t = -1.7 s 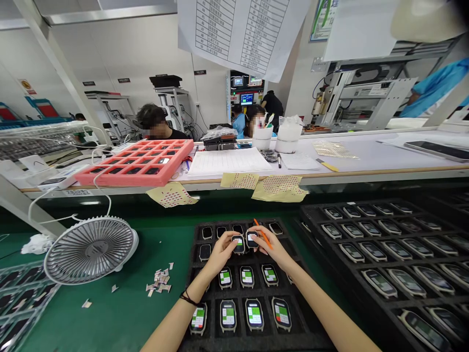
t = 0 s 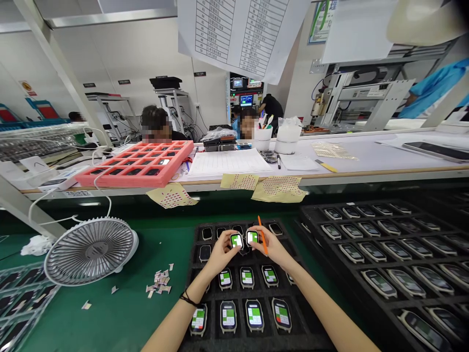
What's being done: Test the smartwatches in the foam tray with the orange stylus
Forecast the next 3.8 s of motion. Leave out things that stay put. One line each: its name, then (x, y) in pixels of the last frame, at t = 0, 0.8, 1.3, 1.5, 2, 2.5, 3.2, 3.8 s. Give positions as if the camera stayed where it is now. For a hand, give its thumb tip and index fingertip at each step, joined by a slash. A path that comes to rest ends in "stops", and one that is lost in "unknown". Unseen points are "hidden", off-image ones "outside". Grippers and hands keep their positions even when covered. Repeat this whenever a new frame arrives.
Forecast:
orange stylus: (262, 236) (262, 236) (262, 237) (262, 235) (262, 235) (262, 235) (253, 241) (256, 247)
silver smartwatch body: (236, 242) (237, 241) (233, 240) (234, 240) (232, 244) (234, 242) (238, 249) (236, 251)
silver smartwatch body: (252, 238) (252, 238) (250, 238) (251, 237) (253, 239) (253, 239) (244, 245) (244, 249)
left hand: (242, 245)/(238, 234) (238, 240)/(238, 233) (237, 239)/(235, 232) (236, 236)/(236, 232) (231, 233)/(235, 236) (235, 236)/(236, 233) (238, 253)/(245, 237) (243, 258)/(246, 239)
right hand: (249, 243)/(249, 232) (248, 243)/(250, 232) (251, 238)/(248, 231) (250, 241)/(249, 231) (251, 238)/(250, 232) (251, 237)/(250, 232) (243, 241)/(238, 233) (245, 250)/(238, 240)

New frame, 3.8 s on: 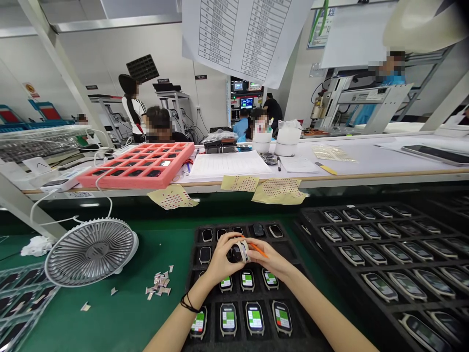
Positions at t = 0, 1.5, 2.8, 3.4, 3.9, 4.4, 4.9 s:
orange stylus: (256, 249) (273, 243) (270, 246) (255, 247) (262, 244) (266, 239) (292, 247)
silver smartwatch body: (236, 253) (233, 248) (234, 249) (234, 251) (231, 248) (231, 240) (265, 250)
silver smartwatch body: (244, 251) (241, 246) (242, 247) (243, 247) (241, 244) (252, 238) (283, 248)
left hand: (243, 260)/(246, 241) (242, 255)/(241, 235) (240, 257)/(241, 236) (241, 255)/(243, 240) (244, 253)/(239, 235) (238, 244)/(232, 232) (266, 246)/(269, 242)
right hand: (246, 252)/(238, 242) (273, 231)/(259, 243) (263, 237)/(251, 249) (239, 250)/(254, 252) (247, 242)/(261, 247) (255, 235)/(265, 243) (279, 244)/(292, 252)

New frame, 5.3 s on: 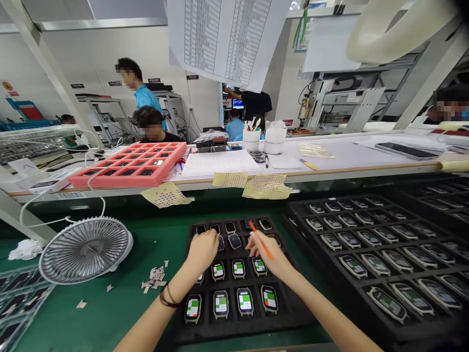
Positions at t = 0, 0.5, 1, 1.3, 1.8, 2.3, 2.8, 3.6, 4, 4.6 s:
orange stylus: (261, 241) (222, 259) (220, 263) (240, 234) (247, 233) stops
silver smartwatch body: (199, 277) (195, 277) (194, 277) (208, 245) (221, 238) stops
silver smartwatch body: (218, 270) (214, 275) (213, 275) (229, 239) (235, 239) stops
left hand: (217, 238)/(219, 241) (202, 270)/(202, 265) (199, 291)/(204, 269) (216, 255)/(215, 236) (221, 233)/(225, 232) (226, 239)/(226, 235) (225, 240)/(227, 234) (223, 238)/(227, 234) (223, 238)/(226, 234) (226, 241)/(227, 235)
right hand: (252, 235)/(251, 249) (217, 261)/(215, 265) (211, 262)/(208, 268) (231, 231)/(227, 232) (234, 237)/(233, 233) (236, 237)/(234, 231) (237, 235)/(234, 232) (238, 233)/(235, 232) (237, 235)/(235, 232) (236, 237)/(233, 232)

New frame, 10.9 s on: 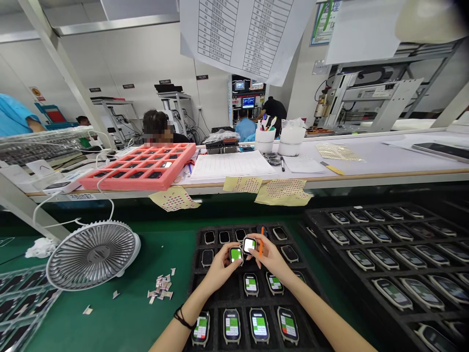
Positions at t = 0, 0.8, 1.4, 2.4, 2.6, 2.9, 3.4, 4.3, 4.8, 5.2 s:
left hand: (242, 259)/(241, 246) (239, 253)/(241, 245) (239, 253)/(241, 245) (239, 253)/(240, 245) (238, 253)/(240, 245) (238, 252)/(240, 245) (238, 253)/(239, 244) (237, 252)/(236, 238) (234, 248)/(237, 240) (235, 248)/(237, 248)

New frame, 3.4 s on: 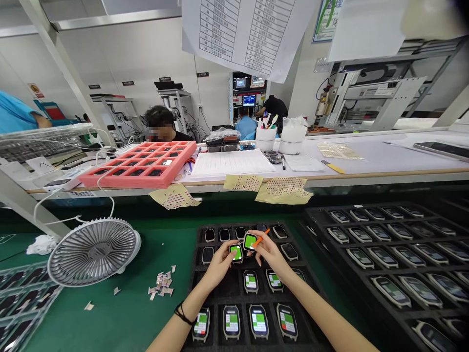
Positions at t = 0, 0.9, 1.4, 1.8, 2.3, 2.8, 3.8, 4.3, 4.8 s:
orange stylus: (260, 240) (261, 238) (260, 239) (260, 240) (259, 240) (257, 241) (249, 256) (249, 256) (272, 244)
silver smartwatch body: (236, 252) (233, 249) (234, 251) (231, 253) (234, 249) (234, 249) (235, 262) (235, 262) (230, 254)
silver smartwatch body: (250, 242) (251, 241) (249, 241) (248, 243) (248, 244) (247, 246) (243, 260) (243, 260) (238, 251)
left hand: (238, 250)/(239, 242) (237, 249)/(236, 235) (234, 245)/(237, 238) (235, 245)/(237, 246) (243, 260)/(237, 236) (239, 257)/(238, 239) (240, 268)/(246, 247) (239, 268)/(247, 249) (238, 260)/(237, 238)
right hand: (252, 243)/(248, 232) (251, 243)/(249, 232) (249, 247)/(248, 233) (251, 245)/(246, 234) (253, 241)/(246, 233) (250, 243)/(245, 233) (244, 261)/(234, 250) (240, 265)/(233, 251) (274, 236)/(255, 239)

